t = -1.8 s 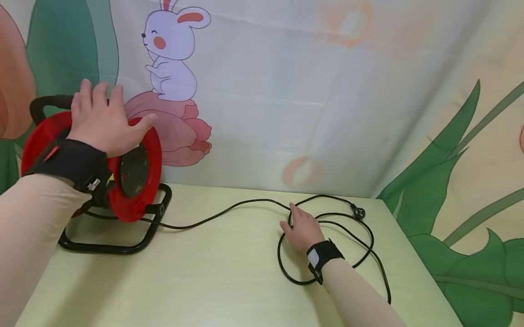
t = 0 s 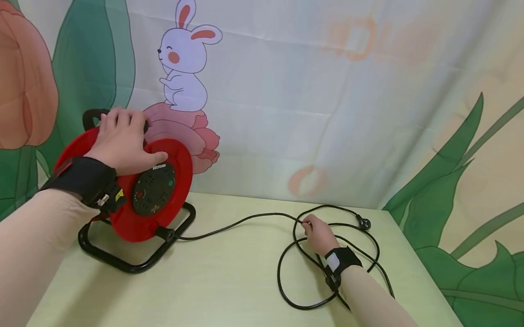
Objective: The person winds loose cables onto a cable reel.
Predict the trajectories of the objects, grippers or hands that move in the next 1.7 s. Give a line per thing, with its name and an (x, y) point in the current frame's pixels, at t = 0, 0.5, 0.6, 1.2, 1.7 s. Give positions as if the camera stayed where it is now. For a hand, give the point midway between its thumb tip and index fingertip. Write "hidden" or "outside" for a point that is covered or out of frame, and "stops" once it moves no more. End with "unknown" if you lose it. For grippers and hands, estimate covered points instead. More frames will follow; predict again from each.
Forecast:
red cable reel with black frame: (135, 186) (144, 193) (144, 194) (150, 198) (158, 198)
left hand: (163, 141) (169, 150) (170, 151) (178, 153) (167, 143)

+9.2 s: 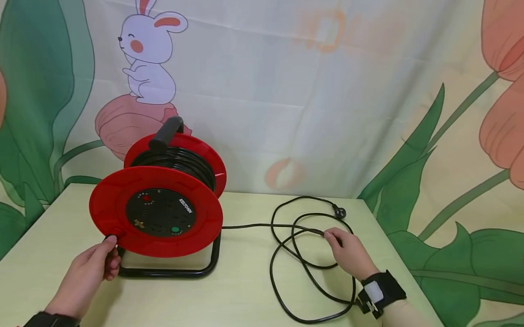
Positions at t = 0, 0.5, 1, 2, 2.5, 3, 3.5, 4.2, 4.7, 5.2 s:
black power cable with plug: (318, 232) (307, 233) (299, 235) (285, 242) (278, 241) (271, 241) (293, 225) (317, 226) (315, 230) (312, 232)
left hand: (129, 237) (121, 227) (115, 216) (119, 201) (127, 197) (134, 193) (134, 192) (136, 190) (142, 191) (151, 189)
right hand: (311, 227) (301, 229) (291, 230) (275, 231) (268, 232) (261, 233) (286, 218) (315, 225) (309, 228) (305, 230)

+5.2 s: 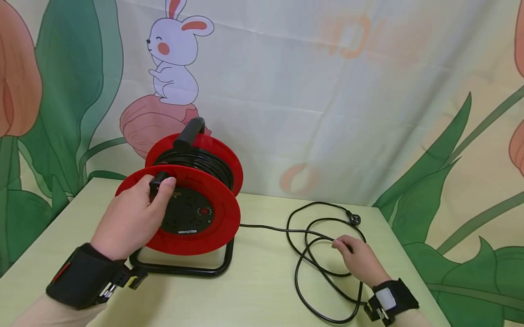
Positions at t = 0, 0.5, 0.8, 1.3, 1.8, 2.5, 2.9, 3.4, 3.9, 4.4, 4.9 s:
black power cable with plug: (326, 237) (323, 239) (323, 240) (317, 240) (314, 241) (308, 241) (303, 241) (299, 242) (296, 243) (289, 242) (284, 242)
left hand: (174, 187) (182, 187) (185, 188) (195, 190) (204, 192) (217, 203) (224, 212) (226, 215) (229, 220) (231, 228) (230, 235)
right hand: (319, 235) (316, 237) (314, 237) (309, 238) (306, 237) (299, 236) (294, 236) (291, 237) (287, 237) (279, 236) (272, 237)

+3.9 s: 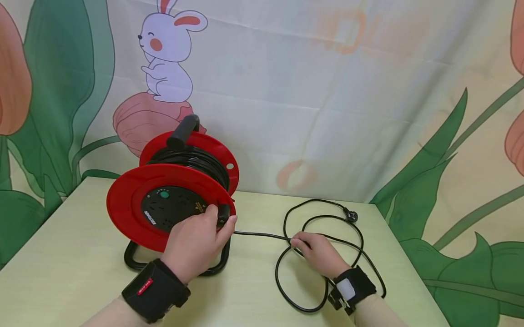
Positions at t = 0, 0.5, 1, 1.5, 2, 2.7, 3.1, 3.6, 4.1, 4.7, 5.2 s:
black power cable with plug: (292, 241) (285, 240) (280, 239) (277, 241) (293, 233) (335, 215) (332, 227) (332, 233) (327, 235) (322, 238) (317, 239)
left hand: (223, 218) (225, 226) (224, 232) (224, 236) (220, 241) (220, 242) (213, 248) (212, 249) (208, 252) (202, 253) (196, 255)
right hand: (282, 235) (275, 234) (268, 234) (265, 235) (286, 231) (338, 218) (327, 225) (324, 230) (319, 232) (313, 234) (308, 235)

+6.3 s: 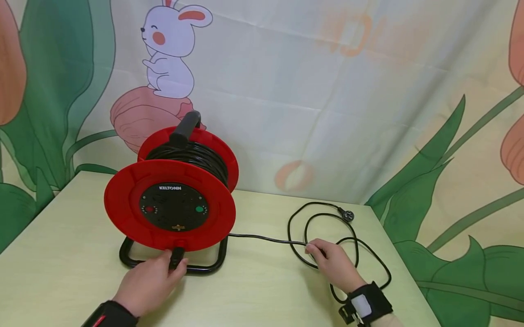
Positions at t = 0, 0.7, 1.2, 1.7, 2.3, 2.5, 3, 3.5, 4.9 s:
black power cable with plug: (305, 243) (299, 247) (293, 248) (295, 250) (341, 237) (352, 228) (351, 241) (343, 248) (325, 253)
left hand: (184, 255) (176, 256) (166, 255) (160, 252) (160, 252) (160, 253) (155, 250) (145, 243) (128, 229)
right hand: (296, 240) (288, 241) (281, 242) (288, 245) (341, 235) (355, 228) (346, 237) (336, 244) (316, 247)

